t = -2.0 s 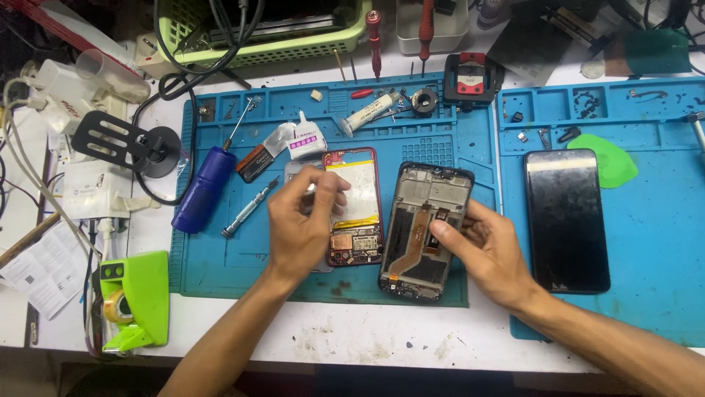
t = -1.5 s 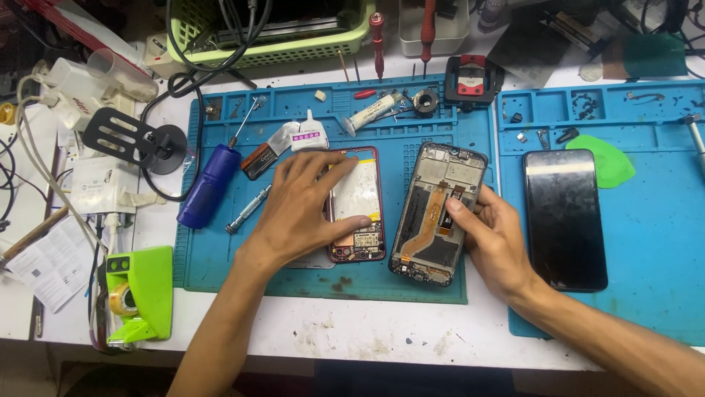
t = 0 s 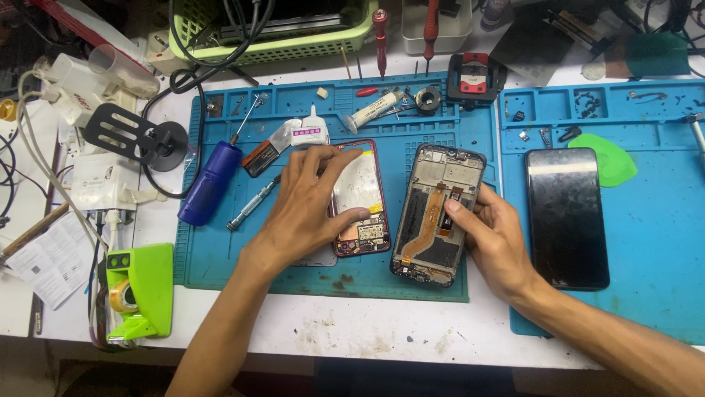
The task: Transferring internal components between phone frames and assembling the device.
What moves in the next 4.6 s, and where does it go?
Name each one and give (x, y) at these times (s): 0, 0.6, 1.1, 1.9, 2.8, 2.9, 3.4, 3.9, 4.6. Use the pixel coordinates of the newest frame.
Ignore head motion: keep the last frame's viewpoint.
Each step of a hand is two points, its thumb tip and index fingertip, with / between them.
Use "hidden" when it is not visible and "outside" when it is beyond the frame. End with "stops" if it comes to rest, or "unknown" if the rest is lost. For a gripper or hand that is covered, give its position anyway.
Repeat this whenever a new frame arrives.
white phone battery with yellow edges: (357, 185) (356, 184) (346, 189) (428, 237) (430, 222) (428, 223) (430, 217) (440, 218) (435, 222)
left hand: (361, 215)/(360, 154) (357, 223)/(351, 156) (344, 178)/(342, 167) (430, 270)/(429, 274) (432, 265)/(442, 251) (424, 254)/(437, 246) (341, 173)/(359, 167) (371, 245)/(373, 216) (367, 210)/(371, 204)
right hand: (446, 198)/(430, 188) (446, 195)/(434, 190) (451, 192)/(434, 184) (465, 193)/(439, 183) (463, 187)/(430, 183) (456, 192)/(427, 184) (440, 204)/(434, 185) (455, 196)/(441, 177) (451, 204)/(435, 179)

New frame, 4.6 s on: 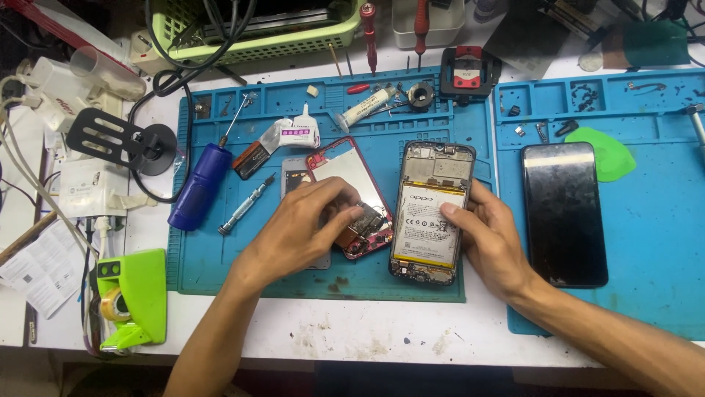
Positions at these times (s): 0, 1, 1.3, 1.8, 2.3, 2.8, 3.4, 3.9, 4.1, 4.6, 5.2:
black phone display frame: (432, 213) (431, 215) (431, 215) (432, 215) (418, 228) (405, 255) (405, 253) (417, 234) (430, 203) (434, 201) (423, 209)
white phone battery with yellow edges: (427, 226) (428, 229) (428, 228) (430, 228) (416, 240) (405, 266) (407, 267) (419, 248) (428, 217) (430, 213) (420, 219)
phone motherboard: (359, 228) (342, 191) (341, 194) (339, 189) (363, 197) (385, 203) (368, 196) (347, 200) (338, 180) (360, 180) (384, 195)
left hand: (358, 213)/(363, 207) (326, 176)/(329, 169) (323, 176)/(326, 171) (325, 171)/(326, 169) (355, 208)/(352, 204) (356, 197)/(351, 185) (353, 204)/(339, 165) (347, 203)/(337, 190) (334, 186)/(323, 162) (335, 179)/(345, 160) (365, 195)/(371, 175)
right hand: (444, 206)/(428, 180) (442, 208)/(428, 187) (442, 208)/(428, 188) (442, 208)/(428, 185) (423, 228)/(413, 201) (409, 253)/(396, 223) (410, 253)/(395, 223) (423, 231)/(411, 207) (433, 202)/(431, 180) (442, 192)/(462, 190) (438, 202)/(458, 211)

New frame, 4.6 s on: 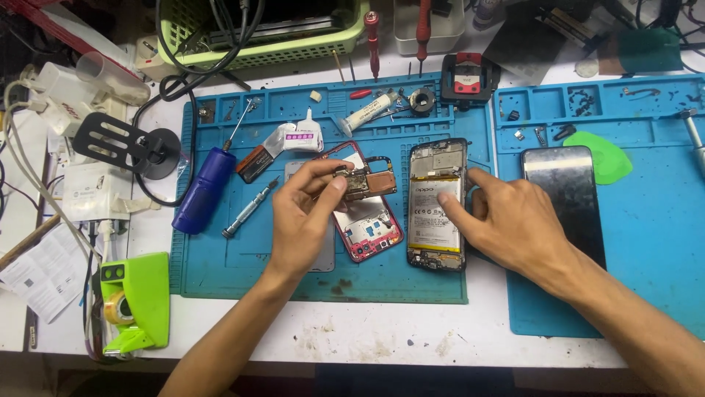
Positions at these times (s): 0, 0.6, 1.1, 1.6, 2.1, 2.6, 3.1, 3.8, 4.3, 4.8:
white phone battery with yellow edges: (435, 215) (426, 221) (423, 205) stops
phone motherboard: (366, 182) (390, 197) (413, 205) (416, 206) (409, 232) (409, 228) (412, 216) (420, 231) (428, 236) (436, 228)
left hand: (342, 181)/(351, 163) (371, 197)/(376, 177) (369, 199)/(382, 175) (374, 220)/(378, 218) (379, 222)/(388, 213) (371, 207)/(379, 197) (372, 210)/(371, 203) (372, 223)/(366, 216) (376, 231)/(373, 223) (389, 238)/(391, 226)
right hand: (446, 194)/(465, 193) (442, 205)/(461, 214) (437, 215)/(434, 191) (437, 218)/(432, 193) (431, 237)/(421, 214) (431, 238)/(423, 214) (432, 235)/(428, 201) (437, 231)/(449, 231) (448, 229)/(461, 232) (451, 222)/(473, 232)

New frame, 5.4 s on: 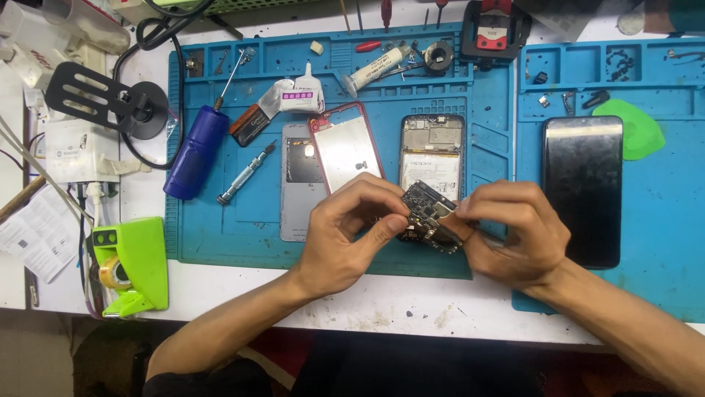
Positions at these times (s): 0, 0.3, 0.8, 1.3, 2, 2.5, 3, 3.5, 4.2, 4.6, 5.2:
phone motherboard: (434, 214) (426, 211) (426, 198) (427, 199) (426, 205) (426, 207) (426, 208) (432, 201) (425, 208) stops
left hand: (404, 219)/(405, 212) (404, 212)/(405, 205) (401, 203)/(402, 199) (407, 203)/(403, 191) (408, 210)/(398, 191) (407, 209)/(400, 190) (408, 210)/(402, 183) (411, 206)/(408, 182) (413, 209)/(407, 205) stops
right hand: (445, 214)/(470, 207) (440, 213)/(427, 192) (431, 216)/(438, 192) (430, 220)/(437, 198) (428, 225)/(435, 204) (424, 230)/(438, 215) (426, 226)/(437, 219) (434, 217)/(447, 208) (425, 226)/(436, 218) (429, 219)/(437, 203) (431, 219)/(434, 202)

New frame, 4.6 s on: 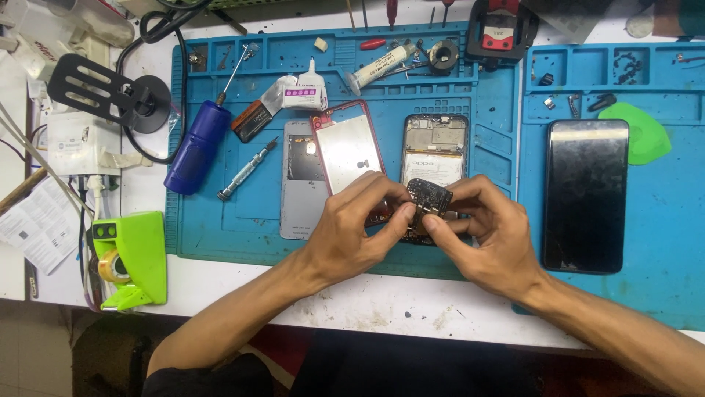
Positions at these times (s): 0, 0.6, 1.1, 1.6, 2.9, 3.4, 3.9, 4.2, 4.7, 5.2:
phone motherboard: (427, 203) (424, 205) (423, 205) (422, 206) (442, 184) (442, 182) (447, 187) (443, 191) (435, 193) (433, 200)
left hand: (413, 208)/(410, 205) (412, 206)/(408, 203) (410, 204)/(404, 207) (410, 212)/(405, 213) (369, 218)/(380, 214) (372, 207)/(384, 209) (387, 199)/(402, 191) (389, 201)/(402, 194) (400, 207)/(408, 191) (411, 207)/(418, 198)
right hand: (428, 219)/(437, 203) (430, 220)/(434, 203) (427, 219)/(431, 200) (420, 228)/(425, 201) (440, 200)/(451, 177) (441, 200)/(452, 176) (443, 206)/(452, 179) (439, 208)/(450, 183) (428, 215)/(443, 187) (423, 218)/(437, 193)

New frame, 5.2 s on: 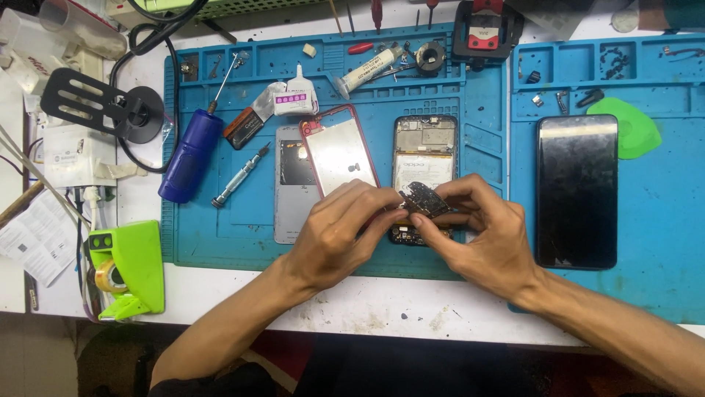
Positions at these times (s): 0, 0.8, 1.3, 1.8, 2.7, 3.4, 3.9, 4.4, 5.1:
phone motherboard: (423, 201) (417, 198) (421, 196) (433, 204) (428, 197) (439, 190) (430, 184) (425, 185) (435, 195)
left hand: (402, 209)/(408, 199) (400, 208)/(402, 183) (406, 211)/(407, 192) (412, 223)/(419, 203) (408, 213)/(417, 190) (307, 137)/(329, 134) (350, 172)/(354, 169) (396, 203)/(410, 196) (407, 205)/(417, 199)
right hand: (415, 220)/(428, 194) (416, 223)/(426, 188) (416, 226)/(429, 185) (422, 225)/(436, 190) (421, 221)/(432, 184) (430, 209)/(442, 179) (423, 210)/(434, 173) (417, 214)/(432, 173) (420, 219)/(434, 185)

